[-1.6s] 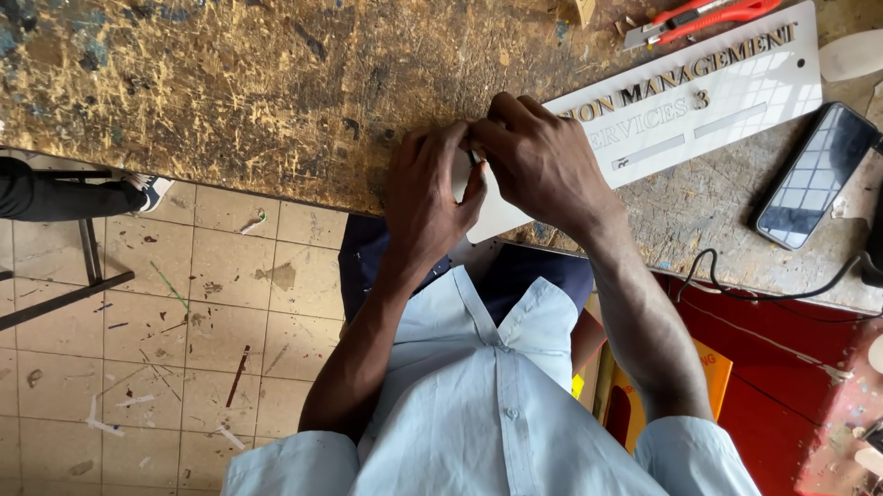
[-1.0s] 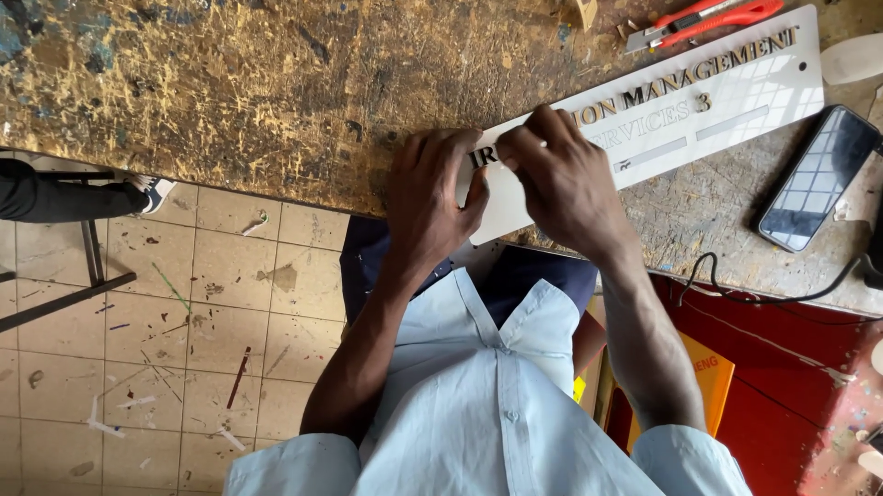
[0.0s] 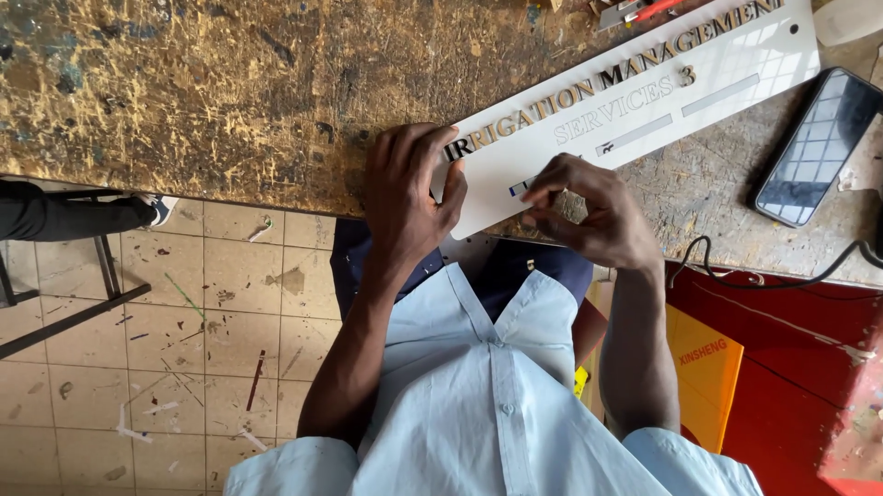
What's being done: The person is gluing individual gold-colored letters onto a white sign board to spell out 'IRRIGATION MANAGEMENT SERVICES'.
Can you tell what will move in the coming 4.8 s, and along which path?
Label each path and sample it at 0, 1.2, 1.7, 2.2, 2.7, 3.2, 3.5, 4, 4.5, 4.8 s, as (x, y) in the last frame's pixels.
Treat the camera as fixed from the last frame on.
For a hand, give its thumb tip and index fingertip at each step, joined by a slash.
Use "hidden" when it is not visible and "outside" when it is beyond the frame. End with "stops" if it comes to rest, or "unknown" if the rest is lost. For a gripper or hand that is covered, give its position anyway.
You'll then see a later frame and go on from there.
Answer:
left hand: (457, 161)/(456, 130) (477, 154)/(457, 138) (476, 153)/(455, 138) (475, 153)/(455, 138) (475, 156)/(458, 138) (476, 158)/(452, 113) (475, 159)/(456, 119) (469, 158)/(461, 128) (477, 155)/(474, 134) (476, 148)/(469, 136)
right hand: (535, 218)/(527, 205) (488, 131)/(472, 142) (486, 134)/(475, 141) (488, 129)/(475, 143) (500, 129)/(488, 141) (483, 135)/(471, 138) (490, 132)/(481, 138) (561, 185)/(543, 196) (506, 136)/(500, 130) (494, 128)/(498, 126)

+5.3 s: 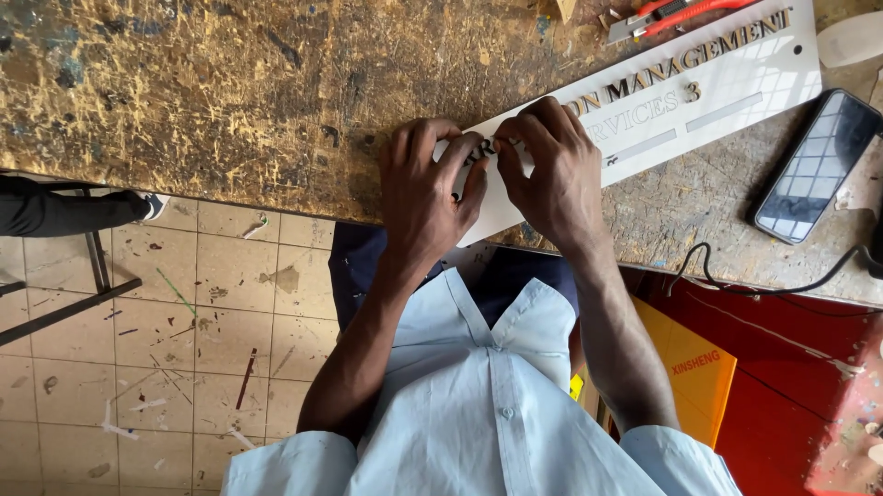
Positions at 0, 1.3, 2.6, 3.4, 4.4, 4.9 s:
right hand: (499, 137)/(503, 139) (521, 152)/(511, 147) (508, 138)/(502, 131) (510, 143)/(499, 135) (506, 135)/(503, 135) (503, 134)/(502, 135)

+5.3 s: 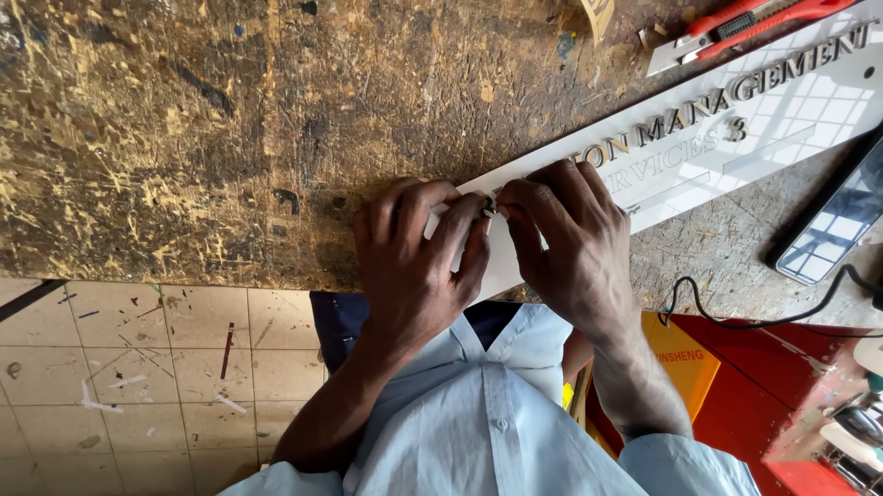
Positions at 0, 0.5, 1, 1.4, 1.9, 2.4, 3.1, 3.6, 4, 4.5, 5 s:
left hand: (480, 215)/(479, 198) (480, 218)/(482, 200) (481, 222)/(481, 203) (481, 221)/(480, 203) (481, 219)/(481, 202) (481, 221)/(479, 203) (481, 225)/(476, 210) (481, 223)/(478, 209) (476, 236)/(478, 210) (405, 271)/(416, 243) (289, 414)/(387, 307)
right hand: (512, 196)/(507, 202) (516, 199)/(506, 197) (517, 200)/(508, 203) (518, 200)/(501, 202) (525, 196)/(504, 203) (516, 202)/(505, 207) (504, 202)/(504, 202) (544, 204)/(541, 209) (588, 289)/(589, 294) (606, 329)/(589, 314) outside/(304, 361)

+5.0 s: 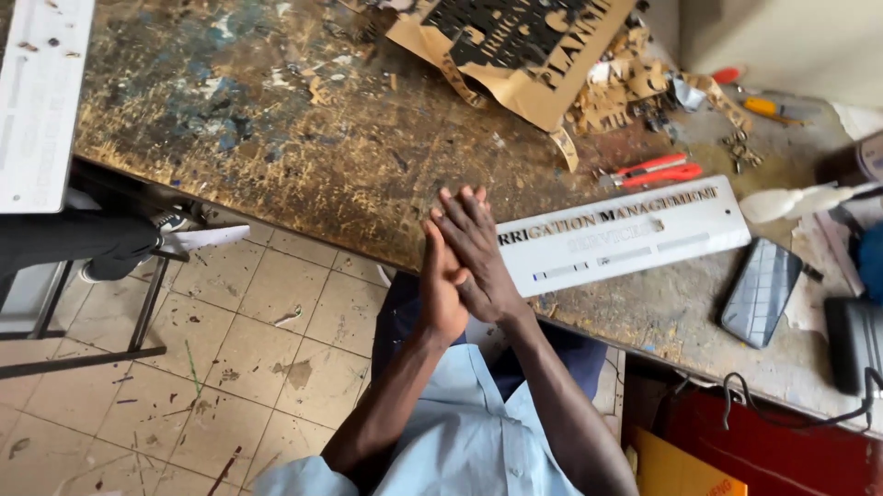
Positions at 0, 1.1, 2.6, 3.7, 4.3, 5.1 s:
bunch of small cut-out letters: hidden hidden (339, 27) (389, 82) (437, 128) (545, 212)
left hand: (429, 213)/(473, 190) (407, 66)/(418, 78) (345, 35)/(342, 8) (359, 31)/(354, 26) (357, 52)/(360, 50) (528, 170)/(535, 169)
right hand: (455, 281)/(434, 209) (387, 94)/(395, 38) (347, 33)/(338, 28) (385, 83)/(381, 66) (431, 117)/(430, 107) (563, 196)/(539, 183)

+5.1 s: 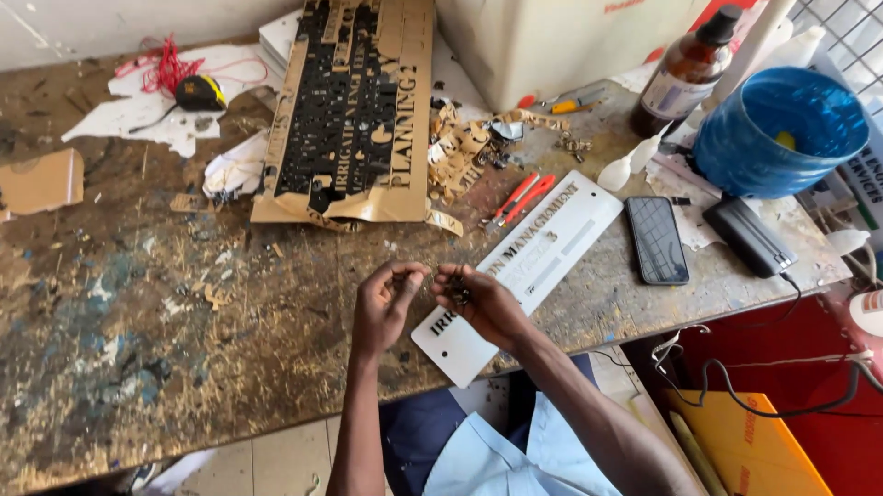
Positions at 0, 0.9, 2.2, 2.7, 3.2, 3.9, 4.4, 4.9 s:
white sign board with lettering: (526, 269) (526, 269) (526, 269) (526, 269) (529, 270) (508, 287) (501, 283) (501, 283)
bunch of small cut-out letters: (457, 289) (457, 298) (421, 282) (414, 285) stops
gold letter S: hidden hidden hidden hidden (512, 288) (483, 301) (470, 306) (469, 305)
left hand: (417, 272)/(423, 267) (442, 301)/(449, 285) (410, 296)/(414, 283) (402, 304)/(406, 287) (486, 364)/(462, 321) (443, 364)/(423, 324) (440, 350)/(426, 326) (466, 316)/(464, 309)
right hand: (463, 268)/(439, 268) (469, 276)/(440, 273) (426, 255)/(403, 255) (426, 279)/(419, 272) (514, 291)/(512, 281) (488, 306)/(484, 293) (481, 311)/(471, 291) (476, 310)/(467, 299)

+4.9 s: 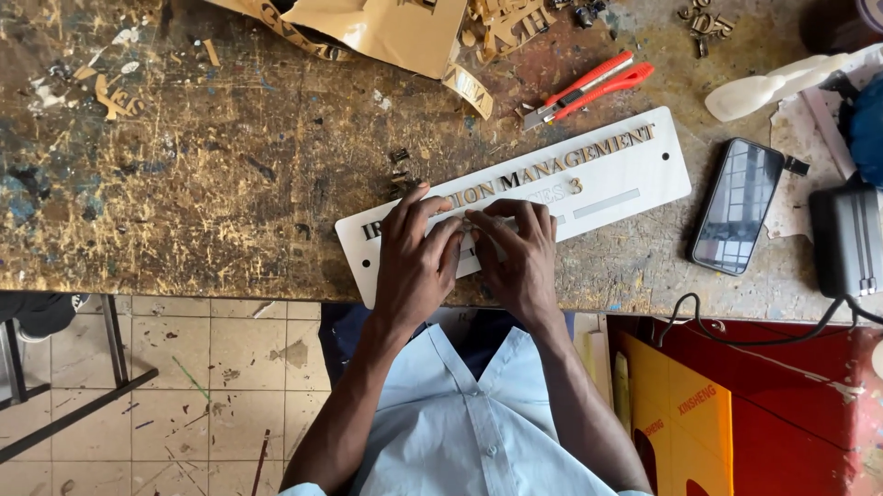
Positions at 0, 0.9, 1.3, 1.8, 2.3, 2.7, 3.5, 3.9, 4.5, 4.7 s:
left hand: (459, 233)/(459, 225) (453, 234)/(458, 224) (446, 232)/(454, 222) (446, 232)/(453, 221) (445, 231)/(452, 220) (446, 232)/(453, 221) (419, 226)/(426, 213) (389, 190)/(389, 175) (405, 192)/(427, 182) (409, 189)/(421, 181)
right hand: (474, 232)/(467, 215) (477, 231)/(469, 213) (480, 231)/(469, 212) (479, 230)/(468, 211) (478, 231)/(467, 212) (478, 231)/(468, 211) (501, 233)/(483, 208) (500, 233)/(482, 211) (520, 225)/(508, 212) (525, 220)/(516, 210)

